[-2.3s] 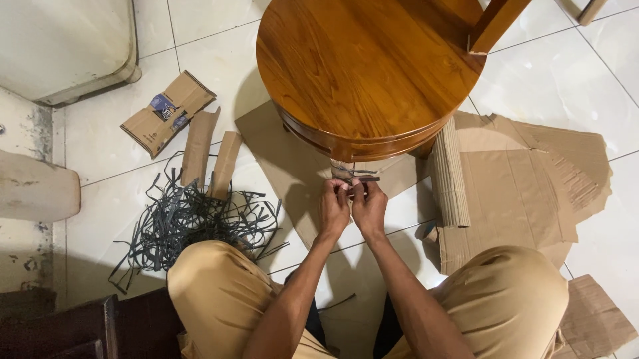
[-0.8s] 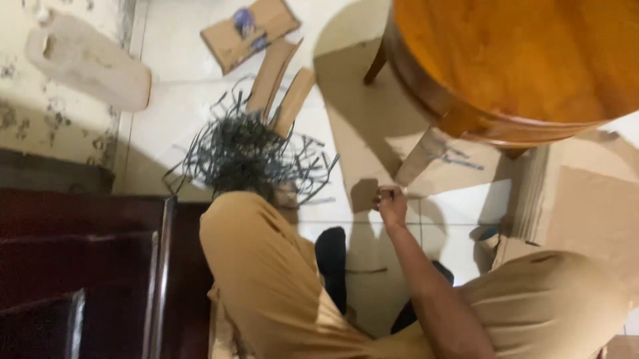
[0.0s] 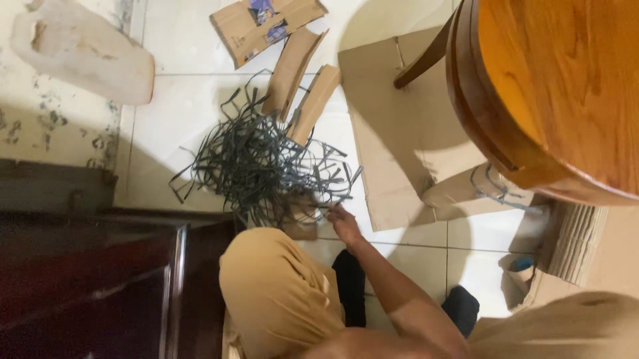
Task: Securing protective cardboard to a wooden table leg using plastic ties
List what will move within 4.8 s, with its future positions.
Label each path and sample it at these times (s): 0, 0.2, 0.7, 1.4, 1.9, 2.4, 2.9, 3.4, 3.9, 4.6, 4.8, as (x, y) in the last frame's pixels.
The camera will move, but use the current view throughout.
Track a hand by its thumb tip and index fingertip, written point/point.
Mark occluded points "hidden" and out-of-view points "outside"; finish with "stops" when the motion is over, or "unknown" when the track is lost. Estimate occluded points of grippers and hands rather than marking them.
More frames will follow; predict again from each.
dark plastic tie strip: (321, 206) (330, 210) (424, 223) (452, 225) (460, 235) (461, 189) (465, 189) (464, 191) (472, 191) stops
right hand: (328, 215)/(328, 206) (337, 215)/(335, 209) (427, 214)/(432, 211) (488, 234)/(484, 225) (469, 173)/(473, 170) (489, 182)/(489, 177) (489, 205)/(486, 192) (487, 204)/(483, 198) (481, 197)/(479, 190) (482, 200)/(476, 194) (483, 203)/(479, 200)

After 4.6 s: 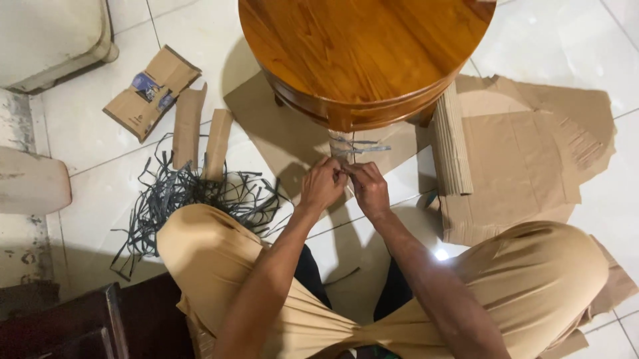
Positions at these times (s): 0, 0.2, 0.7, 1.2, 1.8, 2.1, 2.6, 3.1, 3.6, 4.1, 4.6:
left hand: (341, 171)/(339, 172) (347, 167)/(347, 180) (322, 163)/(329, 163) (320, 158)/(326, 168) (347, 168)/(343, 167) (346, 169)/(345, 169) (347, 165)/(346, 166) (351, 169)/(347, 167) stops
right hand: (352, 173)/(343, 170) (353, 175)/(347, 174) (370, 163)/(363, 166) (373, 154)/(367, 156) (373, 148)/(367, 150) (366, 161)/(371, 142) (355, 171)/(348, 178) (365, 163)/(364, 162) (362, 171)/(359, 172) (357, 169)/(356, 166) (354, 175)/(350, 168)

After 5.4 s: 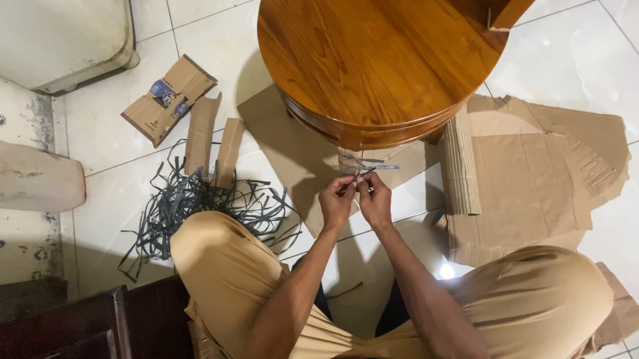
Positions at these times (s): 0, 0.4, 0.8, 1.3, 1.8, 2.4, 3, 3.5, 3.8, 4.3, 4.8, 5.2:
dark plastic tie strip: hidden hidden hidden (283, 221) (335, 224) (357, 183) (345, 187) (342, 188) (342, 192) (347, 187) stops
left hand: (355, 187)/(354, 181) (341, 182)/(341, 182) (318, 203)/(314, 201) (302, 229)/(302, 228) (331, 221)/(330, 219) (338, 176)/(335, 157) (328, 175)/(332, 177) (329, 194)/(332, 195) (332, 201)/(335, 199) (351, 199)/(348, 203) (341, 189)/(343, 185) (345, 183)/(342, 192)
right hand: (361, 180)/(358, 184) (370, 179)/(366, 182) (388, 198)/(386, 198) (342, 211)/(342, 211) (343, 207)/(339, 209) (384, 173)/(379, 174) (369, 177)/(369, 176) (363, 198)/(353, 186) (356, 192)/(350, 186) (349, 191)/(346, 191) stops

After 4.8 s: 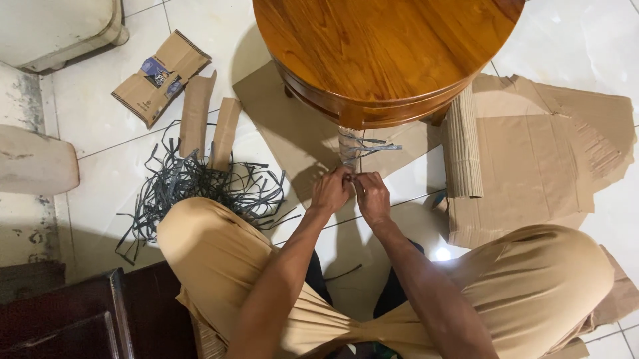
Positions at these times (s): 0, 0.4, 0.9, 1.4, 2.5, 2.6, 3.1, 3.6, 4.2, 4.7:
dark plastic tie strip: (349, 176) (353, 176) (353, 172) (353, 175) (355, 173) (356, 174) (358, 179) (355, 186) stops
left hand: (345, 180)/(347, 176) (350, 173)/(346, 182) (331, 173)/(334, 172) (327, 171)/(330, 171) (352, 177)/(349, 180) (352, 177)/(349, 179) (358, 175)/(353, 173) (354, 176)/(350, 175) stops
right hand: (356, 180)/(352, 180) (356, 180)/(353, 179) (380, 167)/(372, 169) (384, 165)/(379, 162) (363, 172)/(363, 175) (364, 172)/(362, 175) (359, 181)/(356, 185) (360, 180)/(359, 180) (363, 176)/(363, 177) (358, 177)/(357, 175)

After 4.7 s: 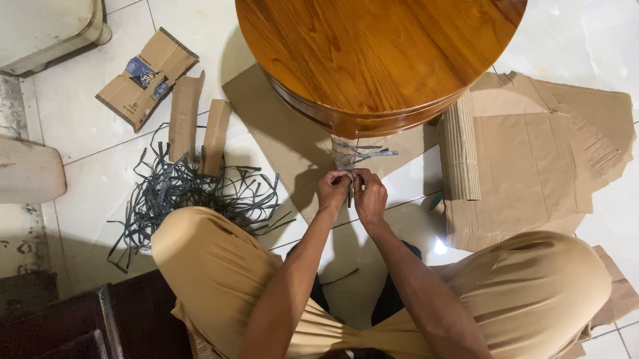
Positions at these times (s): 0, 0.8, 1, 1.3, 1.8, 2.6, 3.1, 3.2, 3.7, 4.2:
dark plastic tie strip: (350, 185) (349, 183) (350, 178) (349, 175) stops
dark plastic tie strip: hidden hidden hidden hidden hidden (280, 184) (280, 184) (278, 183) (264, 165) (311, 164)
left hand: (351, 176)/(347, 173) (344, 174)/(344, 176) (342, 171)/(346, 172) (349, 178)/(348, 172) (338, 175)/(339, 175) (327, 201)/(319, 194) (292, 211)/(284, 202) (287, 201)/(279, 191) (267, 176)/(263, 170) (302, 161)/(304, 160)
right hand: (355, 175)/(354, 173) (346, 185)/(347, 172) (351, 177)/(349, 173) (355, 172)/(349, 173) (363, 168)/(358, 171) (393, 191)/(394, 194) (346, 198)/(350, 197) (345, 198)/(350, 197) (349, 197)/(353, 195) (316, 184)/(318, 172)

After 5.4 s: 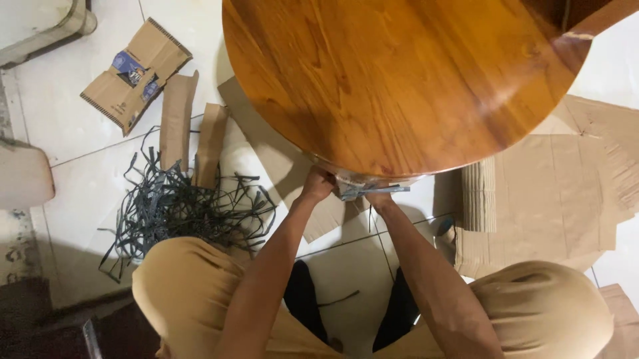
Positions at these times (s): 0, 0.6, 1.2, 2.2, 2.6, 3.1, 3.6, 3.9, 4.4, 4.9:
left hand: (334, 177)/(335, 180) (335, 196)/(337, 200) (343, 217)/(347, 214) (346, 199)/(342, 195) (350, 193)/(350, 198) (332, 187)/(334, 191) (324, 188)/(332, 189) (345, 196)/(342, 198) (342, 197)/(341, 196) (351, 185)/(349, 186)
right hand: (377, 179)/(373, 181) (361, 205)/(355, 199) (349, 206)/(345, 204) (355, 207)/(350, 202) (355, 205)/(353, 203) (361, 205)/(363, 207) (378, 195)/(379, 194) (373, 192)/(375, 187) (354, 206)/(357, 204) (360, 197)/(357, 198)

